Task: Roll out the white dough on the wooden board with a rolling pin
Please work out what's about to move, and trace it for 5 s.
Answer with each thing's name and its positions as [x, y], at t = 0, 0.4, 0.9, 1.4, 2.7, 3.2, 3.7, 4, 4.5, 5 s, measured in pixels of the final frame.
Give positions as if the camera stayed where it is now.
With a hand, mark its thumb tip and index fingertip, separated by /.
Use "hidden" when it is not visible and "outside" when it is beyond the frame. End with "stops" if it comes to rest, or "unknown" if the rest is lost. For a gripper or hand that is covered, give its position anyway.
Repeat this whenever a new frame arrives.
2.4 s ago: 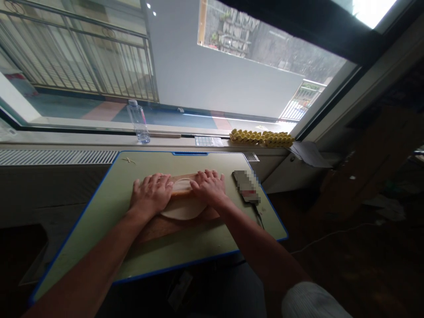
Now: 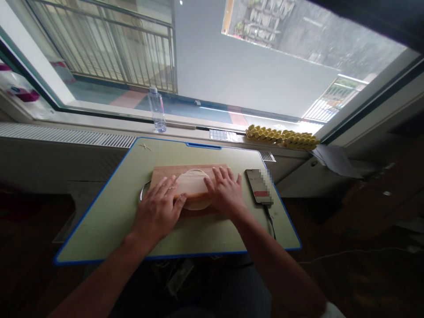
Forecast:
wooden rolling pin: [194, 198] [191, 195] [193, 192] [193, 196] [194, 195] [193, 186] [194, 181] [195, 181] [193, 191] [194, 202]
left hand: [184, 193]/[179, 180] [181, 179]/[177, 167] [186, 172]/[179, 163] [184, 178]/[180, 166] [184, 177]/[182, 166] [184, 160]/[181, 156] [181, 148]/[179, 149] [183, 153]/[180, 152] [184, 168]/[181, 162] [183, 189]/[182, 175]
right hand: [206, 179]/[213, 169] [204, 181]/[209, 166] [204, 173]/[214, 162] [205, 175]/[215, 164] [208, 177]/[214, 166] [210, 160]/[214, 153] [211, 150]/[215, 150] [210, 152]/[215, 151] [207, 167]/[216, 159] [208, 186]/[217, 173]

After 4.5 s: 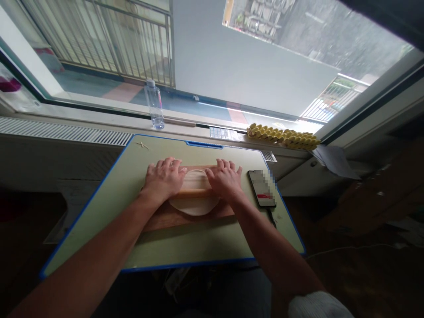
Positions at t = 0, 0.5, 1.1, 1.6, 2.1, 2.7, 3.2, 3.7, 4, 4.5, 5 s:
wooden rolling pin: [193, 193] [195, 205] [194, 206] [193, 193] [193, 184] [193, 180] [193, 183] [193, 196] [193, 211] [193, 209] [191, 196]
left hand: [184, 169]/[180, 162] [184, 192]/[182, 177] [183, 194]/[182, 180] [185, 173]/[181, 163] [180, 155]/[178, 151] [179, 145]/[177, 143] [183, 153]/[180, 148] [185, 173]/[180, 162] [183, 196]/[181, 179] [183, 195]/[182, 179] [185, 173]/[181, 163]
right hand: [208, 167]/[217, 159] [209, 189]/[219, 174] [208, 192]/[217, 177] [205, 172]/[216, 162] [208, 156]/[214, 151] [209, 147]/[213, 148] [207, 153]/[213, 150] [205, 173]/[216, 163] [205, 196]/[215, 178] [204, 195]/[212, 178] [200, 176]/[210, 163]

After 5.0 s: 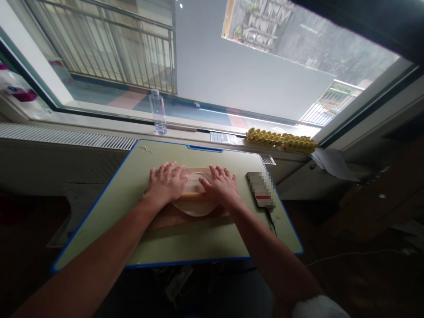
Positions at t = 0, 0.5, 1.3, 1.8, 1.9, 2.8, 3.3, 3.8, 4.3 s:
wooden rolling pin: [192, 197] [193, 187] [194, 180] [194, 181] [195, 182] [193, 199] [193, 214] [193, 199] [192, 190]
left hand: [187, 175]/[182, 166] [183, 158]/[180, 155] [186, 144]/[183, 142] [186, 146]/[184, 143] [187, 148]/[185, 146] [190, 182]/[187, 169] [186, 201]/[187, 183] [190, 180]/[186, 169] [187, 167]/[183, 159]
right hand: [201, 178]/[211, 165] [206, 162]/[212, 156] [207, 148]/[210, 148] [208, 149]/[210, 150] [208, 151]/[210, 152] [202, 181]/[214, 169] [202, 200]/[212, 183] [199, 181]/[209, 169] [200, 168]/[210, 159]

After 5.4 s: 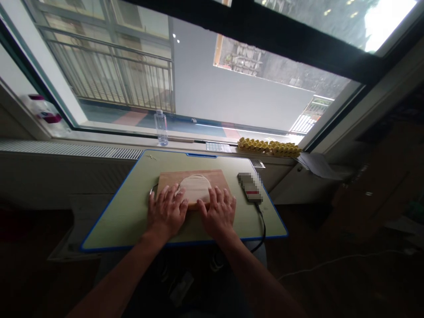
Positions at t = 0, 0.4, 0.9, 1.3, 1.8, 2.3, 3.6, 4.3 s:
wooden rolling pin: [192, 207] [193, 202] [193, 190] [193, 186] [193, 188] [195, 195] stops
left hand: [185, 200]/[185, 189] [185, 190]/[186, 181] [190, 177]/[188, 168] [191, 169]/[188, 163] [193, 172]/[191, 171] [193, 181]/[192, 174] [192, 172]/[190, 165] [191, 177]/[190, 172]
right hand: [200, 200]/[209, 189] [200, 191]/[207, 180] [199, 176]/[207, 168] [199, 168]/[208, 162] [199, 171]/[206, 170] [201, 180]/[210, 172] [200, 172]/[209, 165] [204, 181]/[210, 175]

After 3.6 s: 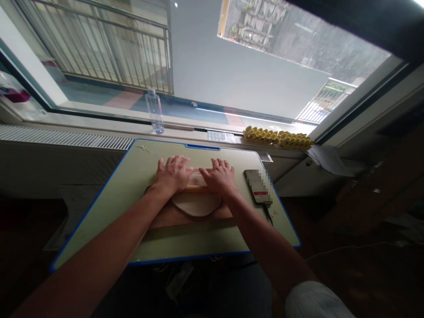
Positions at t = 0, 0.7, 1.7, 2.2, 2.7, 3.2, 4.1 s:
wooden rolling pin: [194, 189] [195, 193] [196, 186] [197, 178] [197, 176] [197, 178] [195, 194]
left hand: [192, 168]/[189, 159] [191, 174]/[189, 167] [192, 171]/[189, 164] [192, 161]/[191, 156] [191, 156]/[188, 152] [192, 160]/[189, 156] [190, 183]/[188, 172]
right hand: [201, 168]/[212, 159] [206, 180]/[212, 171] [201, 171]/[210, 163] [203, 158]/[212, 156] [204, 154]/[212, 153] [203, 158]/[212, 157] [203, 182]/[213, 170]

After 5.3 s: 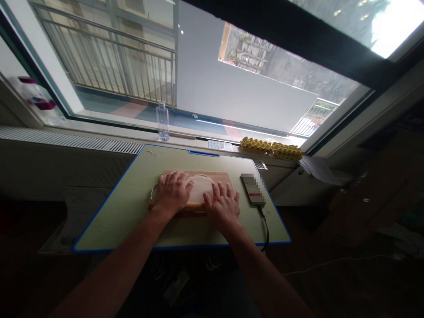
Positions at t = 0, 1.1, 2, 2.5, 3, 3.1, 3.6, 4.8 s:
wooden rolling pin: [195, 207] [194, 198] [193, 197] [195, 201] [195, 193] stops
left hand: [191, 181]/[188, 176] [194, 170]/[190, 166] [195, 170]/[191, 166] [190, 189]/[189, 180] [194, 180]/[191, 171] [194, 178]/[191, 170] [195, 169]/[192, 162] [196, 173]/[192, 169]
right hand: [206, 193]/[213, 182] [205, 188]/[209, 176] [204, 183]/[210, 173] [203, 188]/[212, 177] [205, 180]/[212, 172] [205, 178]/[212, 170] [206, 170]/[212, 164] [208, 172]/[212, 169]

